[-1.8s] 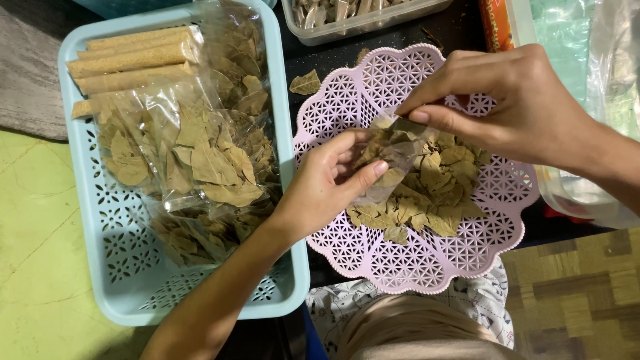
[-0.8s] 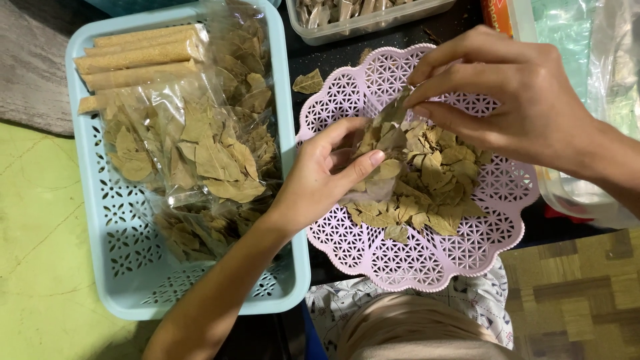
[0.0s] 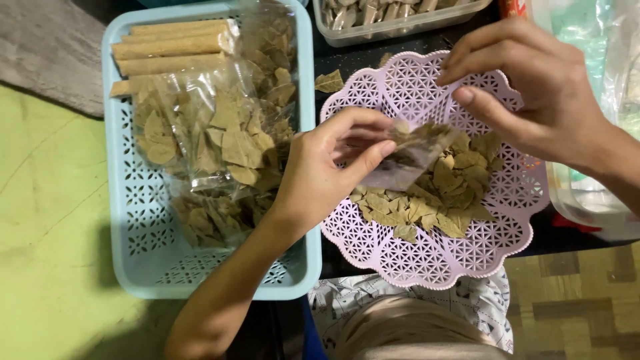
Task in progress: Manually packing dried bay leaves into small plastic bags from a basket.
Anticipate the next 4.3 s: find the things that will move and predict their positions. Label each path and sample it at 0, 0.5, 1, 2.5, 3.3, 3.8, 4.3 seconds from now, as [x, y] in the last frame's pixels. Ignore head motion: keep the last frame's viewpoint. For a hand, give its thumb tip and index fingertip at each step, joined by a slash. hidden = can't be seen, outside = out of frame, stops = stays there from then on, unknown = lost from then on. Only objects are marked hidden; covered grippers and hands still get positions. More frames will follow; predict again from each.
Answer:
small plastic bag of bay leaves: [412, 155] [216, 114] [155, 130] [170, 129] stops
left hand: [387, 152]/[390, 128] [174, 111]/[171, 88] [130, 115]/[113, 88] [396, 174]/[405, 153] [402, 181]/[404, 149] [391, 175]/[395, 168] [389, 165]/[395, 159]
right hand: [453, 92]/[449, 80] [425, 136]/[408, 126] [423, 140]/[402, 131] unknown

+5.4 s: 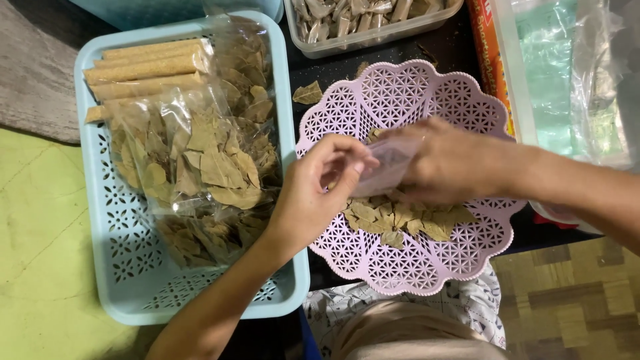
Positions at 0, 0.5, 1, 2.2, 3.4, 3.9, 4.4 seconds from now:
small clear plastic bag: [385, 166] [371, 162] [368, 164] [376, 165] [380, 170] [374, 162] [372, 158]
left hand: [359, 167]/[366, 160] [350, 169]/[357, 150] [349, 170]/[355, 151] [353, 173]/[361, 157] [362, 176]/[367, 158] [355, 171]/[360, 152] [348, 166]/[354, 143]
right hand: [399, 202]/[367, 183] [413, 183]/[383, 158] [434, 187]/[395, 195] [449, 233]/[452, 233] [415, 155]/[395, 131] [412, 143]/[410, 134] [409, 206]/[364, 152]

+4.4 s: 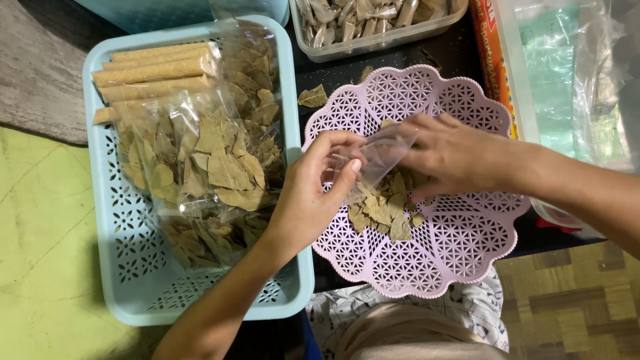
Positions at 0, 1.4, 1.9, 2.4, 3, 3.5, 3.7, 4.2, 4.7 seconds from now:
small clear plastic bag: [378, 160] [379, 164] [378, 171] [380, 173] [378, 170] [382, 172] [381, 171] [375, 168] [374, 163]
bunch of dried bay leaves: hidden [411, 115] [427, 110] [423, 119] [412, 134] [413, 139] [400, 149] [385, 159] hidden
left hand: [354, 168]/[360, 146] [359, 175]/[364, 154] [364, 178]/[366, 158] [366, 179]/[368, 158] [364, 182]/[367, 155] [364, 181]/[369, 154] [368, 183]/[370, 159] [367, 177]/[370, 162] [362, 168]/[367, 154]
right hand: [413, 208]/[369, 154] [422, 119]/[410, 105] [434, 113]/[438, 94] [433, 121]/[436, 106] [429, 125]/[412, 113] [433, 126]/[415, 117] [415, 141]/[403, 126] [414, 148]/[402, 135] [420, 139]/[413, 127]

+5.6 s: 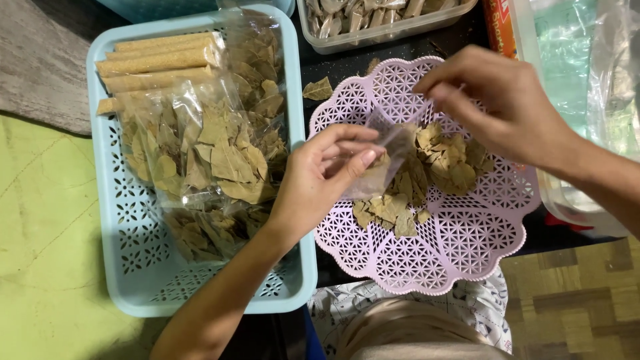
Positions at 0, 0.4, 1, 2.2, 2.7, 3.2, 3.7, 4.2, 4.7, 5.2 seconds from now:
bunch of dried bay leaves: hidden hidden hidden [469, 84] [484, 75] [408, 152] hidden hidden hidden hidden
left hand: [370, 163]/[375, 142] [372, 167]/[375, 147] [373, 167]/[375, 147] [374, 169]/[376, 146] [375, 169]/[378, 149] [379, 174]/[382, 155] [374, 171]/[380, 151] [377, 174]/[379, 154] [369, 164]/[373, 148] [370, 165]/[374, 148]
right hand: [437, 99]/[420, 95] [423, 180]/[388, 138] [422, 142]/[415, 130] [503, 44]/[513, 39] [529, 35]/[541, 24] [417, 145]/[422, 133] [451, 97]/[455, 85] [426, 142]/[419, 131] [444, 189]/[416, 143] [431, 164]/[429, 152]

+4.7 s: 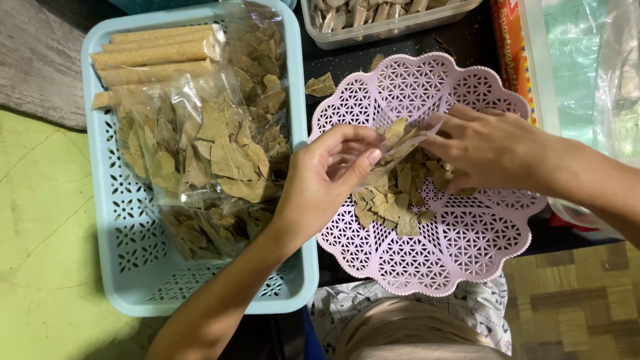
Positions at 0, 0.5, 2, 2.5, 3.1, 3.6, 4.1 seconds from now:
bunch of dried bay leaves: hidden [431, 150] [412, 131] [410, 144] hidden hidden hidden
left hand: [373, 161]/[377, 145] [374, 163]/[378, 145] [379, 166]/[380, 151] [383, 169]/[385, 153] [375, 163]/[381, 146] [363, 150]/[372, 139] [367, 155]/[374, 140]
right hand: [446, 188]/[419, 140] [434, 162]/[433, 150] [440, 119]/[426, 105] [428, 145]/[423, 124] [436, 110]/[428, 93] [428, 177]/[395, 152] [427, 132]/[414, 124]

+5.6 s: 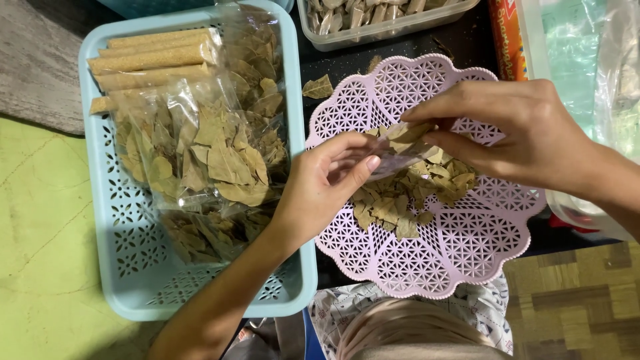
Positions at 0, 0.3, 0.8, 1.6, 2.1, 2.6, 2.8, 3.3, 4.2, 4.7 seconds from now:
small clear plastic bag: [390, 158] [390, 160] [378, 167] [382, 160] [384, 161] [385, 162] [386, 163] [390, 164] [387, 177] [388, 180]
bunch of dried bay leaves: hidden hidden hidden hidden hidden [415, 130] [435, 90] [420, 116] hidden hidden
left hand: [374, 170]/[379, 151] [373, 171]/[377, 146] [367, 157]/[378, 143] [364, 157]/[373, 141] [365, 158]/[375, 143] [367, 161]/[376, 144] [369, 162]/[378, 147] [372, 166]/[381, 148] [382, 186]/[384, 152] [382, 183]/[389, 149]
right hand: [430, 142]/[414, 117] [423, 150]/[415, 125] [427, 149]/[396, 121] [428, 194]/[389, 172] [417, 164]/[409, 153] [438, 127]/[418, 119] [451, 98]/[439, 82] [437, 118]/[447, 81] [414, 145]/[411, 137] [411, 151]/[407, 141]

